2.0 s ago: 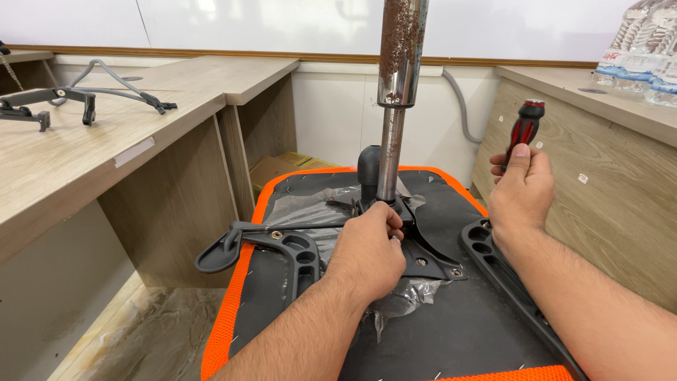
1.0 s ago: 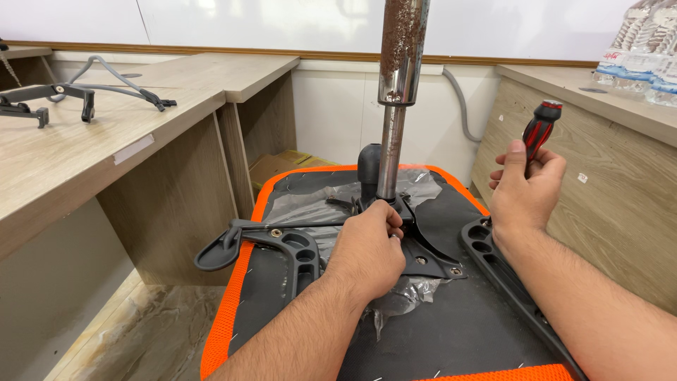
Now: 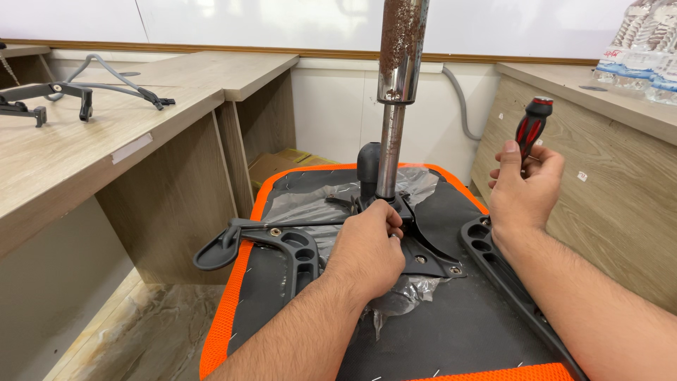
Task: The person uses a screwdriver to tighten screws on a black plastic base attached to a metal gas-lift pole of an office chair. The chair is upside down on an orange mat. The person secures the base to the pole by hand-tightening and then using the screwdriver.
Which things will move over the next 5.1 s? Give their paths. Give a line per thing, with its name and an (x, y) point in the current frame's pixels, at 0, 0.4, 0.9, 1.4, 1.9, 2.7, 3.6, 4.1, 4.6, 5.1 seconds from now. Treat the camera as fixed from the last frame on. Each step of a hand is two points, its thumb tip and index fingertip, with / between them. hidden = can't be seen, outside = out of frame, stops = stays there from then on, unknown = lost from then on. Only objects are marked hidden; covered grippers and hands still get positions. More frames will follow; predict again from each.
red and black screwdriver: (521, 157) (515, 154) (523, 154) (523, 155) (517, 150) (514, 157) (491, 153) stops
silver armrest screw: hidden hidden hidden (485, 221) (488, 222) (484, 221) (468, 218) stops
left hand: (391, 242)/(395, 227) (392, 242)/(395, 226) (392, 241)/(394, 226) (391, 241)/(393, 226) (391, 241)/(394, 227) (389, 241)/(390, 227) (377, 241)/(377, 227) (373, 236)/(370, 224) (373, 231)/(372, 220) (377, 232)/(377, 223)
right hand: (514, 144)/(521, 150) (521, 144)/(512, 150) (516, 141)/(520, 151) (520, 134)/(519, 145) (532, 116)/(516, 132) (567, 82)/(530, 115) (538, 86)/(513, 117) (544, 86)/(507, 118) (544, 82)/(499, 119) (546, 74)/(501, 115)

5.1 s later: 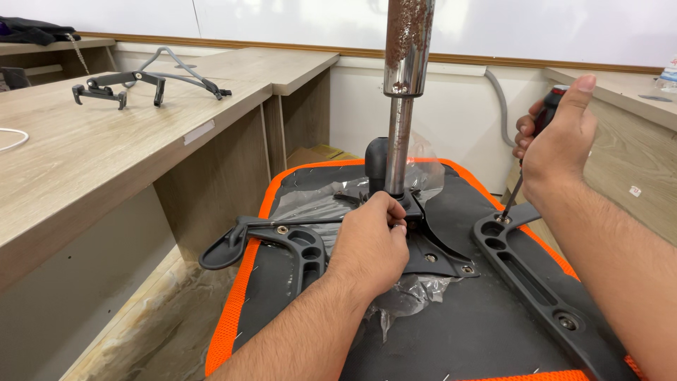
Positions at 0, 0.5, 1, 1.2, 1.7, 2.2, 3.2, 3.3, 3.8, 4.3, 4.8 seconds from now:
right hand: (597, 72)/(542, 115) (591, 79)/(548, 112) (596, 85)/(544, 118) (589, 86)/(546, 112) (575, 84)/(550, 112) (588, 85)/(543, 112) (574, 86)/(553, 112) (586, 86)/(551, 110) (573, 84)/(541, 113) (587, 79)/(544, 111) (577, 84)/(540, 114)

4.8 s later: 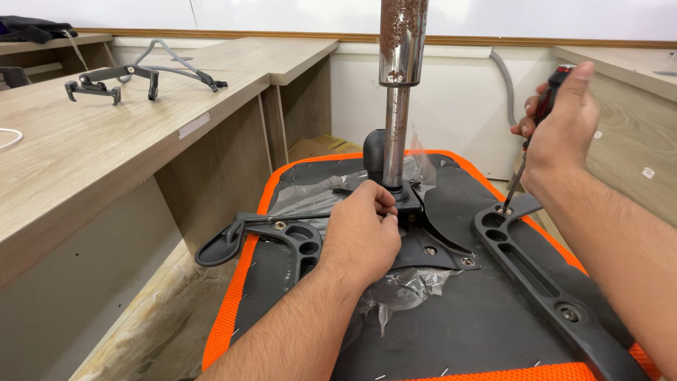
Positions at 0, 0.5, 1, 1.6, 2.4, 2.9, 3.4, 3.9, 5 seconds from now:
red and black screwdriver: (533, 135) (523, 133) (526, 133) (523, 136) (523, 139) (518, 138) (523, 138) stops
right hand: (585, 62)/(547, 96) (561, 61)/(533, 90) (578, 59)/(530, 102) (564, 62)/(527, 99) (579, 66)/(527, 110) (566, 64)/(520, 108) (576, 58)/(525, 104) (582, 58)/(534, 101) (579, 55)/(539, 93)

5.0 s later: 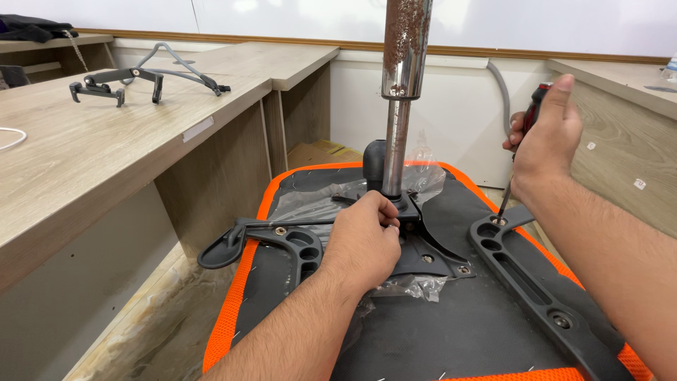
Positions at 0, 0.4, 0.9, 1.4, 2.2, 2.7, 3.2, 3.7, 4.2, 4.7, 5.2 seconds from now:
red and black screwdriver: (521, 150) (522, 151) (524, 150) (520, 150) (503, 170) (453, 231) (443, 260) (446, 255) stops
right hand: (570, 74)/(533, 109) (574, 73)/(533, 109) (577, 73)/(539, 114) (575, 78)/(531, 110) (571, 111)/(526, 133) (460, 168)/(444, 179) (423, 209)/(427, 207) (464, 201)/(472, 194) (485, 216)/(470, 201) (497, 214)/(486, 193) (497, 214)/(490, 192)

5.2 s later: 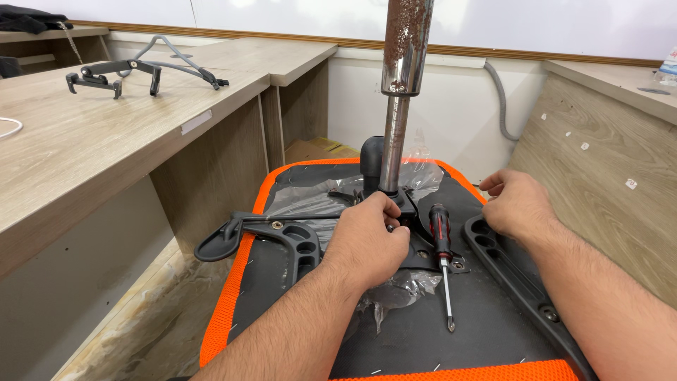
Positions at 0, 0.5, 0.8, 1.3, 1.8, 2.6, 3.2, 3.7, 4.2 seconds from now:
right hand: (494, 212)/(488, 190) (494, 213)/(489, 191) (490, 213)/(489, 191) (487, 215)/(494, 192) (489, 215)/(486, 191) (488, 211)/(496, 189) (485, 211)/(497, 198) (483, 215)/(496, 210) (491, 217)/(493, 201)

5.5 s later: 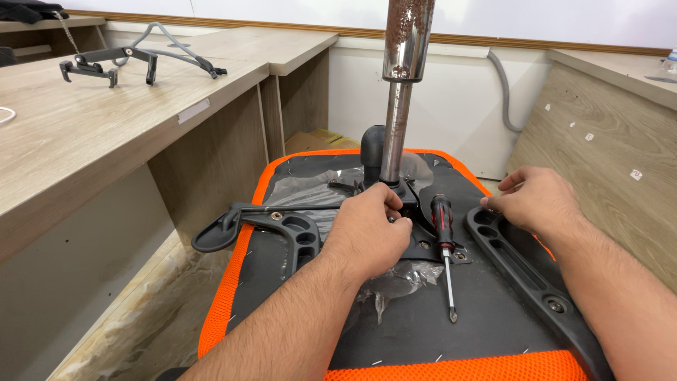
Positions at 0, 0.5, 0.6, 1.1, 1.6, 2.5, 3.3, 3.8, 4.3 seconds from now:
right hand: (486, 206)/(506, 192) (493, 207)/(496, 191) (492, 206)/(494, 192) (484, 207)/(503, 196) (491, 207)/(497, 192) (494, 207)/(500, 194) (500, 213)/(513, 192) (502, 214)/(520, 193) (498, 212)/(523, 193)

